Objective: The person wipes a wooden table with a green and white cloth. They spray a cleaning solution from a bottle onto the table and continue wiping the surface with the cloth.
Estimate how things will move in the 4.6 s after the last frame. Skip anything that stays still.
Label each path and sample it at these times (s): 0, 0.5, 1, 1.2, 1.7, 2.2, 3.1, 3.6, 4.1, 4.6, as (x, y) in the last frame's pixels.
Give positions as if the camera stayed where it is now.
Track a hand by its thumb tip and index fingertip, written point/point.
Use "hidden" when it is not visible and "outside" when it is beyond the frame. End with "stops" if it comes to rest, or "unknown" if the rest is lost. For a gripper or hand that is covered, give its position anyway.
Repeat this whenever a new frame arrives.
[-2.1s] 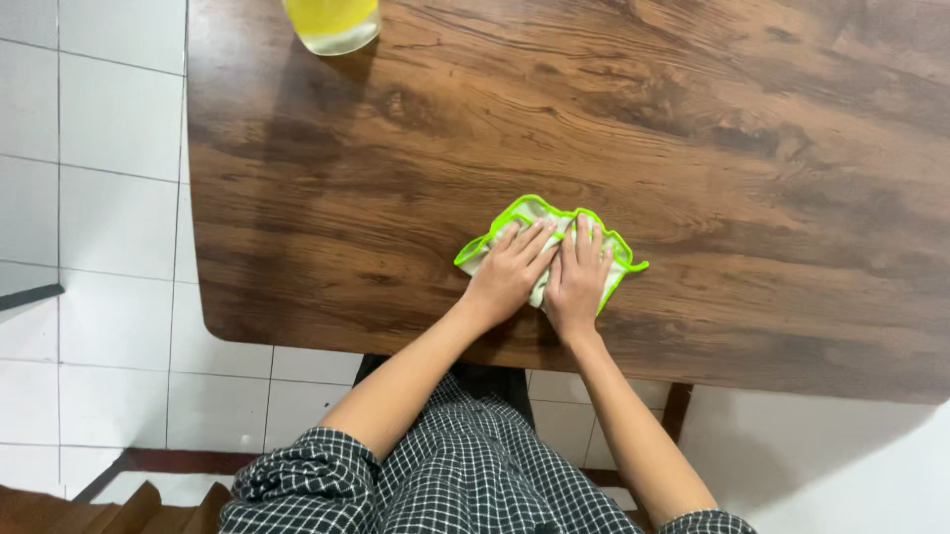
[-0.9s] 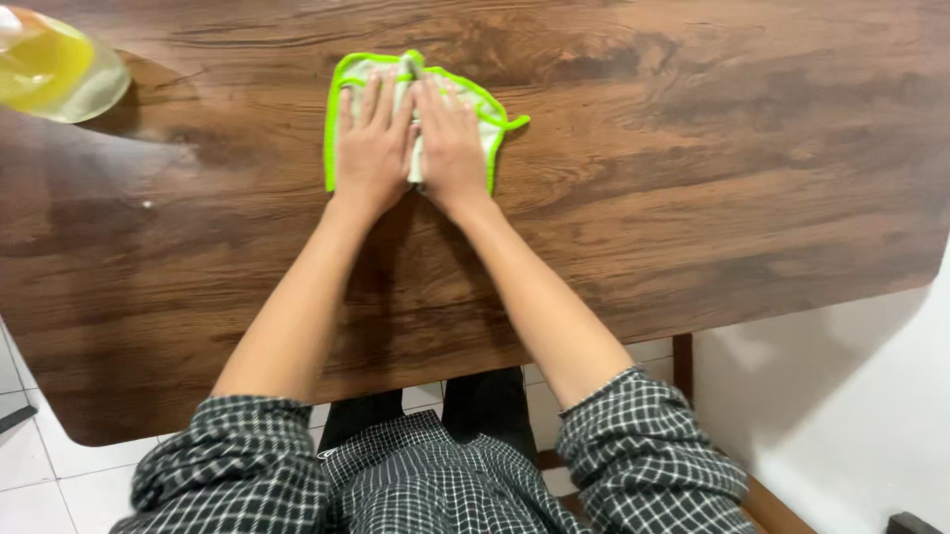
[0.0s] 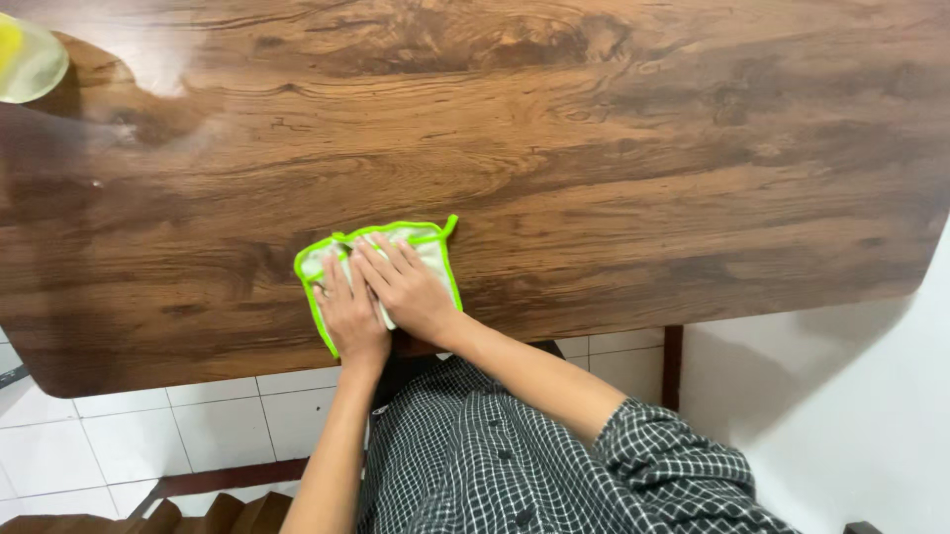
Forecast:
green and white cloth: (378, 282) (656, 217) (708, 160) (588, 113) (581, 256) (889, 222) (755, 167) (942, 207) outside (704, 154)
left hand: (374, 288)/(352, 259) (648, 230)/(661, 191) (699, 162)/(724, 126) (577, 119)/(587, 75) (568, 279)/(562, 245) (876, 237)/(904, 206) (733, 193)/(728, 154) (936, 221)/outside outside (686, 169)/(671, 133)
right hand: (373, 291)/(359, 255) (661, 226)/(673, 193) (699, 167)/(730, 134) (595, 116)/(600, 74) (588, 267)/(586, 229) (891, 226)/(914, 201) (761, 174)/(760, 138) (943, 206)/outside outside (704, 151)/(693, 116)

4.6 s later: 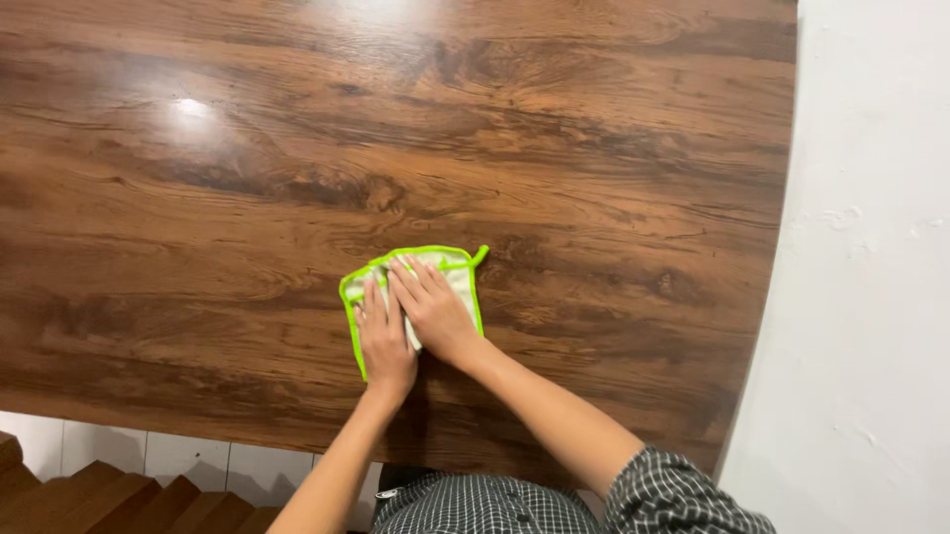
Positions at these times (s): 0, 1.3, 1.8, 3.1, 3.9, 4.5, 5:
green and white cloth: (411, 304) (534, 87) (707, 91) (397, 147) outside outside outside
left hand: (401, 313)/(388, 279) (520, 101)/(528, 58) (700, 91)/(730, 54) (392, 160)/(377, 121) outside outside outside
right hand: (403, 303)/(392, 270) (534, 78)/(539, 46) (722, 80)/(748, 48) (393, 140)/(380, 105) outside outside outside

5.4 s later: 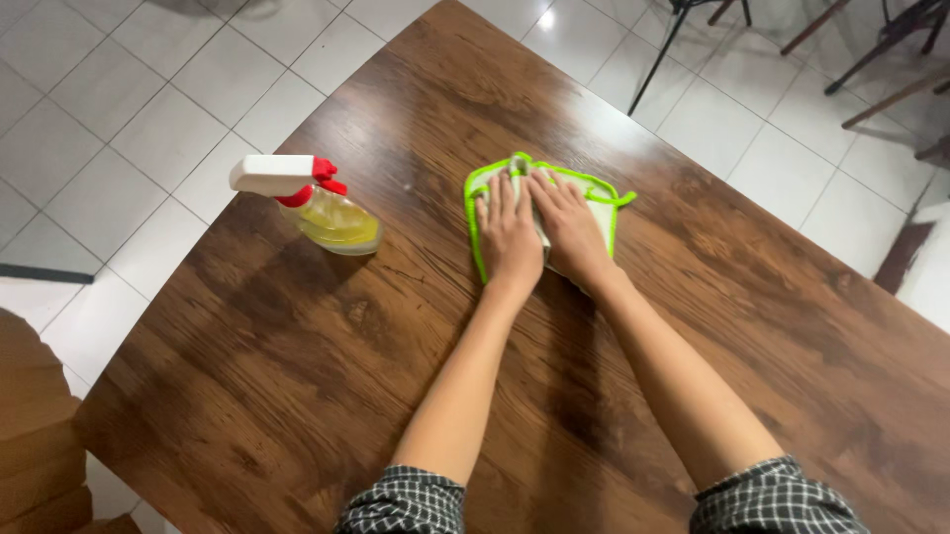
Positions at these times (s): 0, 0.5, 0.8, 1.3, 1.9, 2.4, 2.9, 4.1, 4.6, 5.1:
green and white cloth: (540, 218) (728, 431) (573, 489) (656, 317) (698, 506) (559, 508) (806, 484) (334, 329) (253, 296) (267, 300)
spray bottle of yellow cleaner: (322, 212) (322, 212) (322, 212) (322, 212) (322, 212) (322, 212) (322, 212) (322, 212) (322, 212) (346, 226)
left hand: (530, 212)/(521, 175) (719, 430)/(735, 395) (553, 496)/(564, 454) (651, 311)/(664, 275) (685, 503)/(710, 468) (540, 528)/(543, 482) (791, 476)/(841, 457) (303, 355)/(306, 309) (232, 295)/(238, 252) (251, 297)/(261, 253)
right hand: (541, 229)/(530, 177) (727, 428)/(748, 396) (567, 496)/(579, 456) (664, 316)/(683, 283) (698, 506)/(720, 472) (562, 509)/(572, 467) (824, 463)/(849, 442) (325, 313)/(337, 260) (239, 214)/(293, 181) (262, 202)/(286, 201)

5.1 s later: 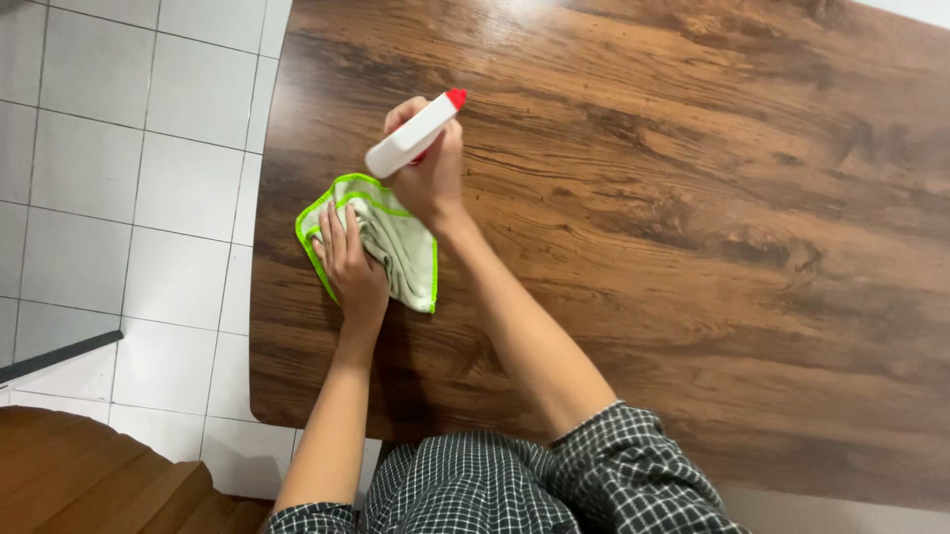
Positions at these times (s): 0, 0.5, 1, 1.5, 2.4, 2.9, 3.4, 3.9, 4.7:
green and white cloth: (374, 242) (425, 252) (417, 257) (368, 264) (403, 127) (284, 179) outside (381, 63) (497, 10)
spray bottle of yellow cleaner: (416, 145) (552, 255) (568, 274) (557, 272) stops
left hand: (360, 245)/(349, 204) (426, 250)/(418, 213) (408, 264)/(410, 225) (326, 280)/(343, 242) (393, 116)/(421, 95) (260, 156)/(298, 155) outside (375, 36)/(409, 60) outside/(525, 20)
right hand: (371, 145)/(393, 134) (533, 277)/(540, 263) (542, 305)/(598, 251) (367, 281)/(374, 245) (406, 136)/(430, 121) (272, 182)/(312, 179) outside (368, 78)/(398, 103) (482, 21)/(515, 32)

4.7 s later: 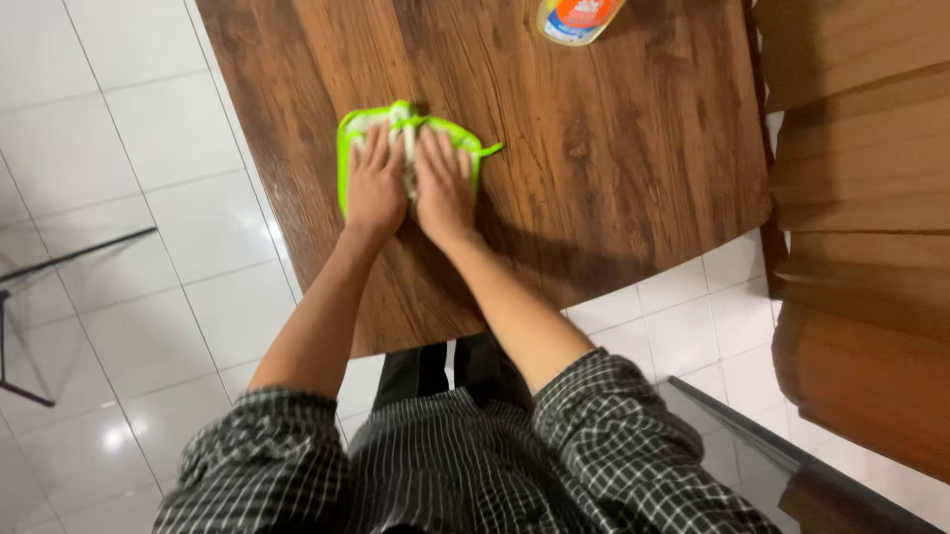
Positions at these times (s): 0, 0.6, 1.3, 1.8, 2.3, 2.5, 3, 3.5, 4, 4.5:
green and white cloth: (408, 163) (452, 303) (543, 119) (611, 127) (391, 163) (443, 218) (580, 163) (434, 139) (520, 244) (519, 121)
left hand: (399, 171)/(400, 135) (435, 337)/(438, 295) (531, 141)/(532, 102) (588, 126)/(603, 83) (384, 203)/(357, 176) (436, 266)/(416, 241) (570, 182)/(565, 145) (416, 173)/(399, 144) (506, 279)/(493, 250) (499, 135)/(503, 98)
right hand: (427, 170)/(422, 136) (456, 295)/(444, 269) (551, 113)/(554, 74) (609, 139)/(620, 106) (396, 167)/(367, 141) (442, 228)/(416, 208) (584, 157)/(584, 124) (434, 140)/(421, 105) (521, 249)/(507, 224) (526, 115)/(519, 78)

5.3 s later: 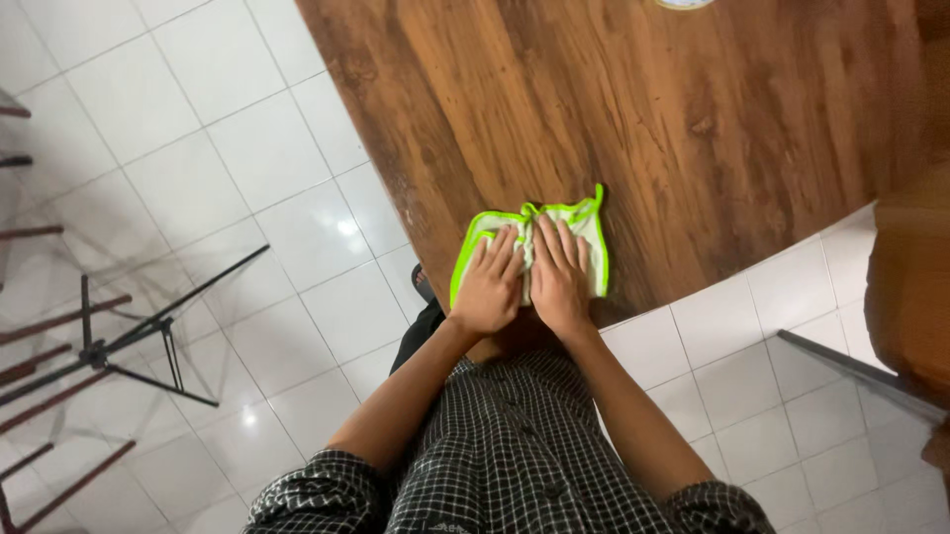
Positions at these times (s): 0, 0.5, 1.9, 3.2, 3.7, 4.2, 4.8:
green and white cloth: (530, 257) (592, 146) (580, 135) (557, 131) outside outside outside
left hand: (519, 286)/(521, 247) (562, 153)/(590, 114) (557, 125)/(592, 111) (535, 109)/(575, 99) outside outside outside
right hand: (537, 261)/(537, 228) (599, 144)/(613, 113) (584, 143)/(615, 125) (566, 132)/(595, 117) outside (434, 14)/outside outside

